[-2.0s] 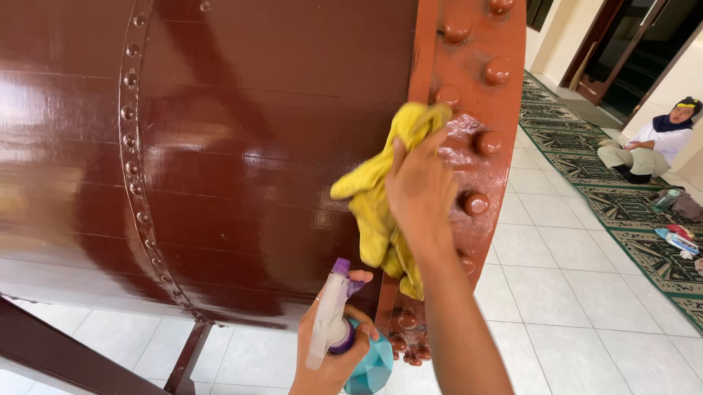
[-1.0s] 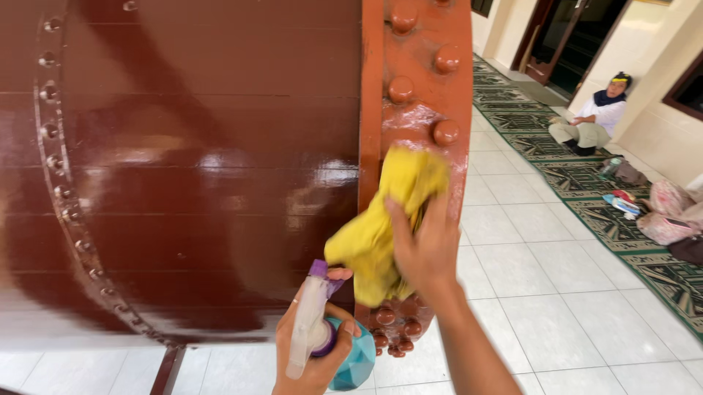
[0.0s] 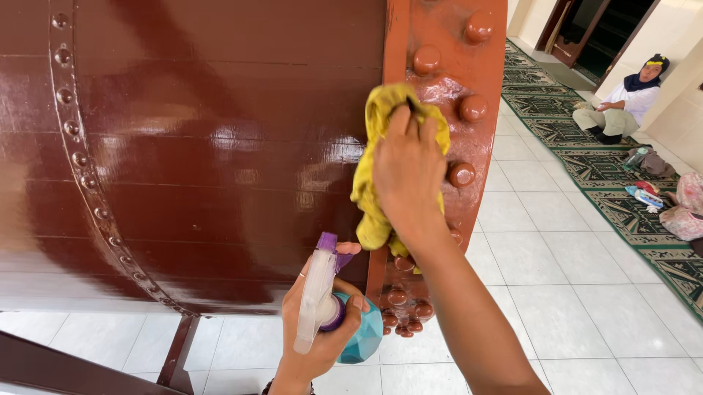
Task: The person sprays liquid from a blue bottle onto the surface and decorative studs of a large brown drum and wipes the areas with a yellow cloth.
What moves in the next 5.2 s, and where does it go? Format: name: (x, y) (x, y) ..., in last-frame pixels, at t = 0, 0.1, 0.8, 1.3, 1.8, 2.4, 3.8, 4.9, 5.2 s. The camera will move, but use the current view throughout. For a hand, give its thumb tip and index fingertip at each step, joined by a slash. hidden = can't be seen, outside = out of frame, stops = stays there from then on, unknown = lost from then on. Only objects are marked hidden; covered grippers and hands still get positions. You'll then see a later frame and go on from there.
blue spray bottle: (343, 316) (340, 316) (336, 316) (336, 315) (334, 320) (328, 336) (324, 204) (378, 123) (388, 121)
yellow cloth: (390, 165) (397, 169) (414, 166) (384, 138) (384, 164) (371, 200) (482, 75) (520, 54) (532, 40)
left hand: (358, 303)/(344, 249) (355, 304)/(340, 248) (351, 305)/(338, 249) (350, 304)/(338, 249) (346, 309)/(337, 260) (341, 325)/(334, 275) (346, 199)/(344, 138) (403, 112)/(408, 49) (415, 112)/(423, 43)
right hand: (386, 129)/(401, 113) (411, 122)/(435, 101) (428, 104)/(446, 99) (394, 70)/(408, 56) (389, 147)/(399, 134) (377, 170)/(393, 160) (498, 20)/(490, 7) (531, 21)/(500, 13) (557, 4)/outside

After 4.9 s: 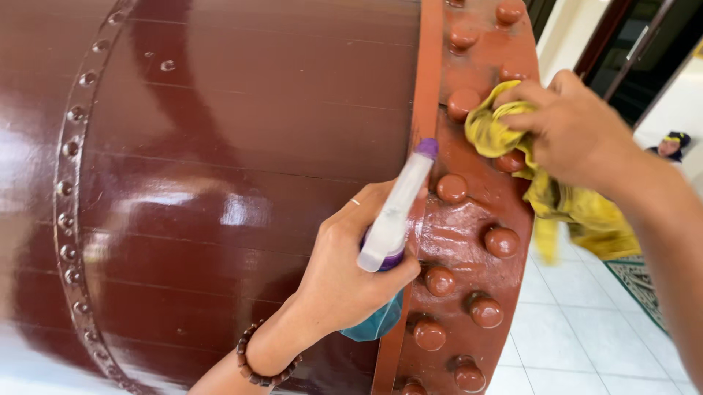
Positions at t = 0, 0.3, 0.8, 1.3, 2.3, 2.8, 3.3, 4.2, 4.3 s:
blue spray bottle: (380, 263) (393, 261) (371, 199) (362, 208) (378, 312) (367, 353) (348, 354) (350, 366) (355, 369)
yellow cloth: (544, 170) (557, 158) (536, 179) (513, 139) (589, 254) (480, 249) (494, 292) (513, 318) (495, 314)
left hand: (410, 252)/(417, 186) (425, 253)/(434, 181) (414, 181)/(417, 139) (403, 187)/(406, 153) (413, 304)/(430, 254) (393, 353)/(410, 288) (370, 352)/(381, 288) (371, 365)/(385, 300) (380, 367)/(395, 304)
right hand: (554, 140)/(519, 129) (583, 126)/(565, 114) (554, 126)/(538, 115) (504, 92)/(491, 83) (596, 259)/(604, 227) (486, 258)/(474, 226) (516, 288)/(501, 265) (537, 308)/(524, 278) (521, 297)/(507, 267)

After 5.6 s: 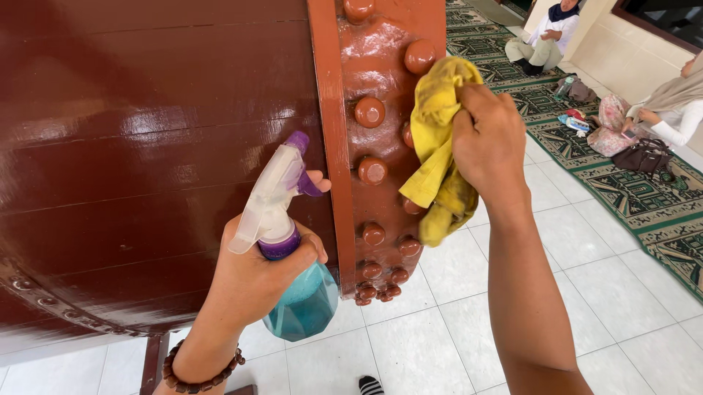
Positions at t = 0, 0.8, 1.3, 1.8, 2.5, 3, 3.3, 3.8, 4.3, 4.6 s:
blue spray bottle: (288, 255) (314, 256) (314, 251) (290, 236) (286, 179) (290, 159) (284, 145) (310, 117) (316, 66) (296, 50)
yellow cloth: (442, 148) (434, 199) (390, 218) (348, 202) (351, 133) (344, 105) (350, 74) (413, 23) (372, 6) outside
left hand: (314, 245)/(318, 184) (346, 248)/(339, 214) (345, 232)/(340, 184) (320, 221)/(317, 170) (316, 164)/(313, 96) (319, 141)/(318, 84) (312, 130)/(309, 63) (339, 98)/(342, 36) (346, 43)/outside (328, 30)/outside
right hand: (467, 112)/(453, 90) (451, 177)/(437, 162) (388, 223)/(383, 208) (348, 181)/(348, 139) (346, 80)/(360, 47) (331, 37)/outside outside outside outside outside

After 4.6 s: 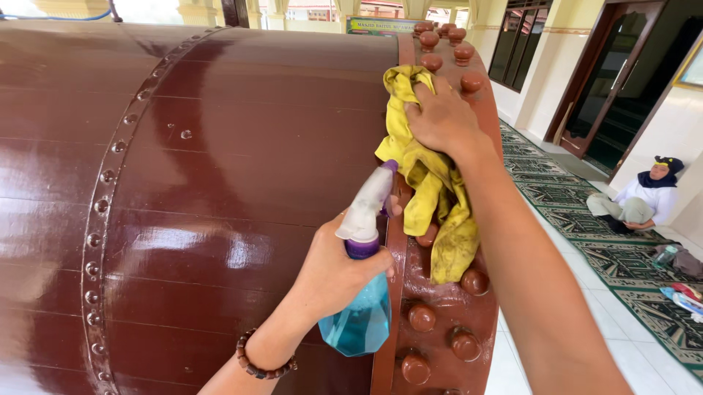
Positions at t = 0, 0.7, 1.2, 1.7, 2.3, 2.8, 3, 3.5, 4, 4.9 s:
blue spray bottle: (358, 269) (366, 254) (373, 246) (361, 257) (354, 258) (379, 277) (372, 289) (295, 368) outside outside
yellow cloth: (428, 170) (493, 174) (498, 188) (494, 198) (512, 193) (473, 208) (478, 230) (467, 390) (399, 375) outside
left hand: (390, 259)/(397, 214) (394, 240)/(405, 201) (401, 233)/(414, 194) (392, 248)/(407, 197) (385, 247)/(400, 201) (415, 267)/(415, 251) (409, 277)/(406, 269) (330, 354)/(349, 287) outside outside
right hand: (415, 108)/(419, 93) (516, 117)/(502, 110) (494, 115)/(475, 110) (486, 136)/(469, 126) (528, 142)/(514, 123) (494, 205)/(479, 187) (491, 241)/(478, 225) (502, 358)/(489, 342) (410, 359)/(407, 346) outside

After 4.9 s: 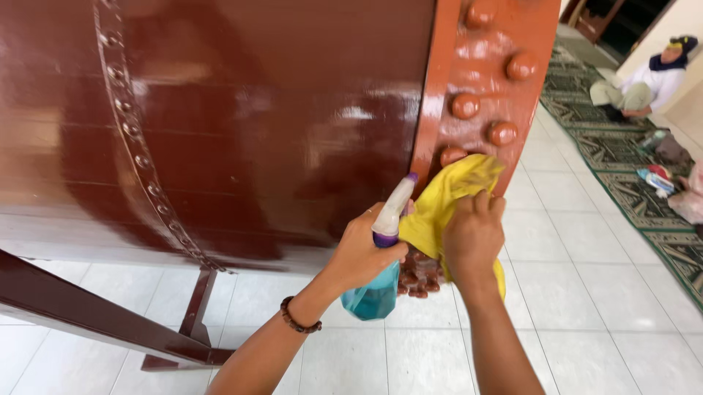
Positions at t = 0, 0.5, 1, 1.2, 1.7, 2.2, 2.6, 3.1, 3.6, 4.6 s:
blue spray bottle: (379, 255) (395, 269) (401, 293) (393, 328) (350, 380) (320, 333) (337, 322) (417, 290) (469, 256) (447, 274)
yellow cloth: (453, 214) (446, 241) (435, 282) (423, 353) (425, 281) (393, 266) (470, 243) (496, 223) (534, 191) (478, 246)
left hand: (402, 250)/(409, 213) (413, 264)/(417, 226) (415, 290)/(414, 256) (408, 318)/(404, 261) (370, 374)/(377, 314) (337, 327)/(347, 276) (354, 323)/(366, 269) (435, 289)/(448, 239) (477, 255)/(481, 208) (457, 271)/(455, 226)
right hand: (461, 221)/(457, 217) (458, 242)/(449, 231) (442, 284)/(435, 254) (429, 325)/(417, 301) (442, 249)/(444, 232) (402, 254)/(399, 235) (472, 248)/(470, 229) (499, 219)/(501, 202) (534, 205)/(537, 183) (485, 250)/(479, 240)

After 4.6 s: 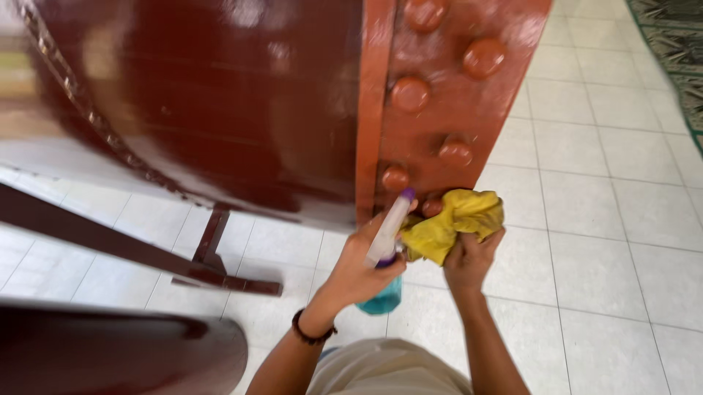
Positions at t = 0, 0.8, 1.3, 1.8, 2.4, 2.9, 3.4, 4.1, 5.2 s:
blue spray bottle: (383, 261) (341, 265) (329, 267) (324, 277) (310, 278) (304, 271) (302, 267) (310, 271) (307, 264)
yellow cloth: (454, 223) (399, 230) (399, 257) (393, 236) (375, 209) (360, 177) (369, 201) (366, 208) (361, 194)
left hand: (399, 258)/(405, 204) (359, 261)/(359, 215) (346, 267)/(350, 219) (340, 276)/(341, 235) (326, 280)/(328, 233) (323, 268)/(321, 218) (317, 265)/(320, 217) (323, 263)/(327, 218) (330, 261)/(319, 207)
right hand: (462, 229)/(455, 217) (406, 235)/(406, 226) (419, 259)/(420, 253) (378, 238)/(396, 229) (357, 216)/(369, 217) (359, 178)/(370, 169) (368, 189)/(372, 177) (380, 194)/(396, 173) (370, 137)/(367, 109)

